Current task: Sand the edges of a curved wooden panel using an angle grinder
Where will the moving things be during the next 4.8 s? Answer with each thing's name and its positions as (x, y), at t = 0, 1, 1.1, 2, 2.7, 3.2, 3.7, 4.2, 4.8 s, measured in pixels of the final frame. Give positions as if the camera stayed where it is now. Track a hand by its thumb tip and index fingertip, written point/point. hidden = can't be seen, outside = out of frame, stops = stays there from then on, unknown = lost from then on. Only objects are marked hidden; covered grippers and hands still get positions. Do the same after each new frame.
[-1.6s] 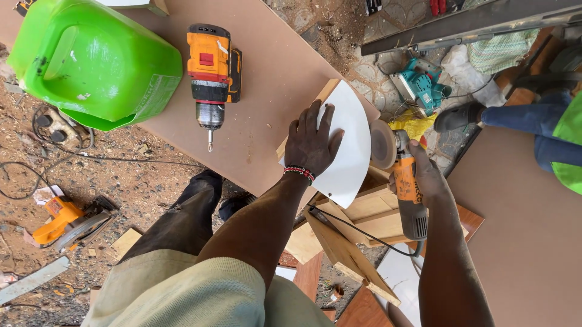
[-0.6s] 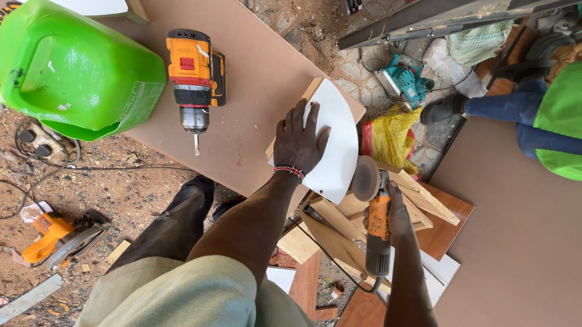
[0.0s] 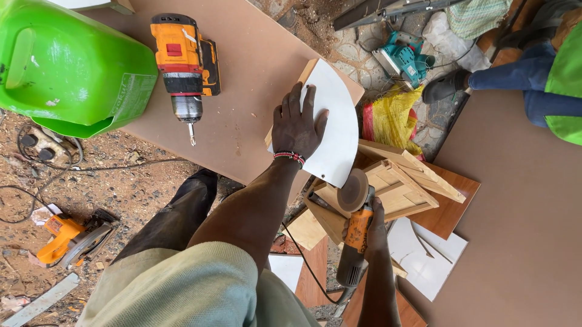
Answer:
orange angle grinder with sanding disc: (358, 229) (357, 219) (358, 218) (391, 156) (390, 97) (383, 73) (398, 129) (366, 190) (358, 231)
white quarter-circle wooden panel: (323, 124) (323, 125) (323, 125) (320, 121) (320, 119) (316, 117) (324, 119) (310, 123) (325, 130)
left hand: (327, 110)/(311, 85) (326, 110)/(310, 85) (326, 110)/(310, 85) (327, 106)/(312, 81) (327, 104)/(312, 79) (325, 103)/(311, 78) (328, 104)/(313, 80) (314, 111)/(303, 97) (331, 112)/(316, 88)
right hand: (378, 199)/(348, 213) (378, 191)/(346, 202) (379, 188)/(348, 200) (395, 119)/(375, 146) (376, 52)/(376, 68) (368, 25)/(381, 42) (395, 86)/(393, 116) (389, 165)/(371, 185) (377, 201)/(348, 215)

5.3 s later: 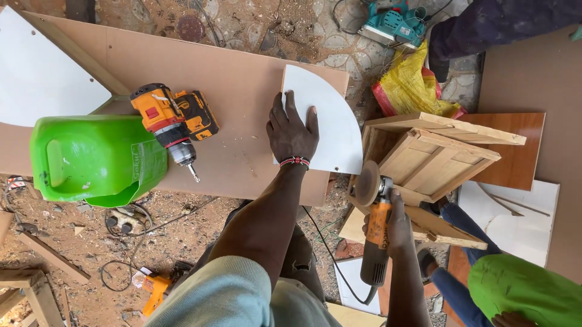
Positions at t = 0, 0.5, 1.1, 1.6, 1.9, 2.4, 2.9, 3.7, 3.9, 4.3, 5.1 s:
orange angle grinder with sanding disc: (378, 225) (386, 198) (396, 153) (382, 102) (367, 73) (327, 31) (402, 55) (391, 209) (392, 208) (386, 208) (382, 204)
white quarter-circle wooden panel: (317, 124) (315, 123) (313, 118) (311, 117) (311, 113) (317, 112) (326, 118) (330, 126) stops
left hand: (312, 108)/(289, 93) (311, 107)/(288, 91) (311, 103)/(288, 87) (311, 100)/(287, 85) (311, 97)/(287, 82) (314, 96)/(290, 80) (317, 101)/(295, 84) (326, 106)/(303, 90) stops
right hand: (394, 192)/(368, 210) (381, 155)/(372, 180) (387, 113)/(378, 149) (353, 64)/(366, 97) (328, 37)/(350, 64) (287, 4)/(309, 16) (385, 14)/(390, 34) (398, 181)/(390, 194) (390, 193)/(391, 194) (388, 184)/(379, 191) (390, 181)/(378, 191)

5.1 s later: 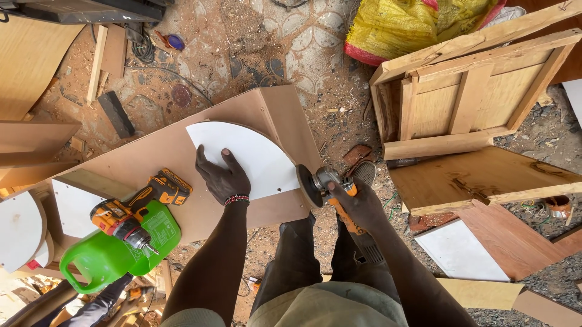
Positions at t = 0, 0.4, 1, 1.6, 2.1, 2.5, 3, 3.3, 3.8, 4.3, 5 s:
orange angle grinder with sanding disc: (342, 208) (342, 222) (336, 197) (339, 219) (333, 193) (341, 224) (339, 205) (336, 214) (336, 203) (336, 205) (331, 181)
right hand: (335, 183)/(343, 190) (335, 194)/(342, 197) (323, 175)/(334, 184) (324, 197)/(338, 186) (319, 168)/(332, 174) (332, 188)/(344, 193) (334, 183)/(343, 190) (334, 195)/(341, 198) (332, 181)/(339, 188) (335, 184)/(343, 188) (316, 156)/(327, 156)

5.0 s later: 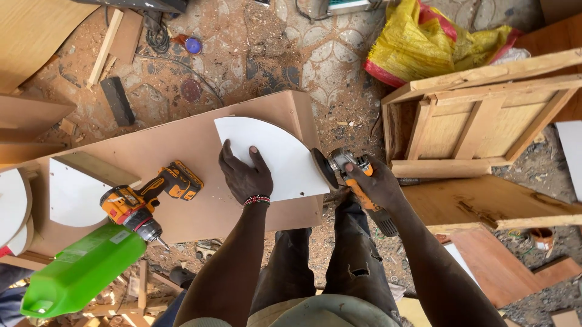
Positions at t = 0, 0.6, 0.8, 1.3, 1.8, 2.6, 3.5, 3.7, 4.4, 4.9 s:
orange angle grinder with sanding disc: (358, 190) (334, 129) (324, 121) (386, 209) (371, 220) (358, 172) (353, 168) (352, 169) (353, 164) (352, 164)
white quarter-circle wooden panel: (268, 161) (258, 156) (257, 157) (257, 191) (280, 191) (284, 185) stops
left hand: (251, 148)/(226, 141) (244, 147)/(217, 140) (244, 147)/(216, 140) (266, 172)/(250, 141) (282, 156)/(283, 147) (275, 138)/(273, 156) stops
right hand: (349, 163)/(354, 165) (316, 116)/(323, 110) (291, 96)/(318, 108) (383, 169)/(377, 189) (376, 188)/(367, 207) (349, 149)/(355, 160) (346, 148)/(352, 155) (346, 151)/(351, 159) (350, 141)/(356, 148) (351, 144)/(358, 152)

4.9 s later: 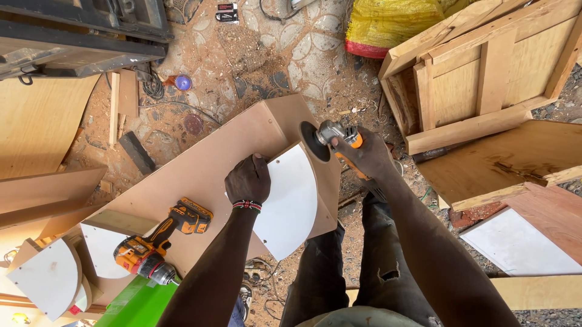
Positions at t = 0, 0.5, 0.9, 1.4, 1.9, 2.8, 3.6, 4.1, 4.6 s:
orange angle grinder with sanding disc: (347, 158) (346, 162) (353, 174) (350, 176) (354, 167) (354, 235) (329, 317) (339, 311) (357, 254)
white quarter-circle wooden panel: (278, 200) (278, 199) (279, 201) (278, 202) (278, 203) (279, 205) (288, 204) (291, 201) (292, 198)
left hand: (253, 155)/(263, 168) (253, 155)/(262, 169) (253, 155)/(261, 172) (252, 155)/(260, 175) (252, 156)/(259, 175) (279, 160)/(271, 165) (265, 171)/(264, 170) (259, 174)/(261, 175) (256, 168)/(266, 174)
right hand: (339, 138)/(352, 143) (340, 140)/(351, 146) (344, 155)/(353, 165) (344, 160)/(354, 165) (339, 138)/(352, 157) (353, 208)/(358, 220) (338, 290)/(324, 296) (345, 290)/(335, 293) (355, 236)/(372, 221)

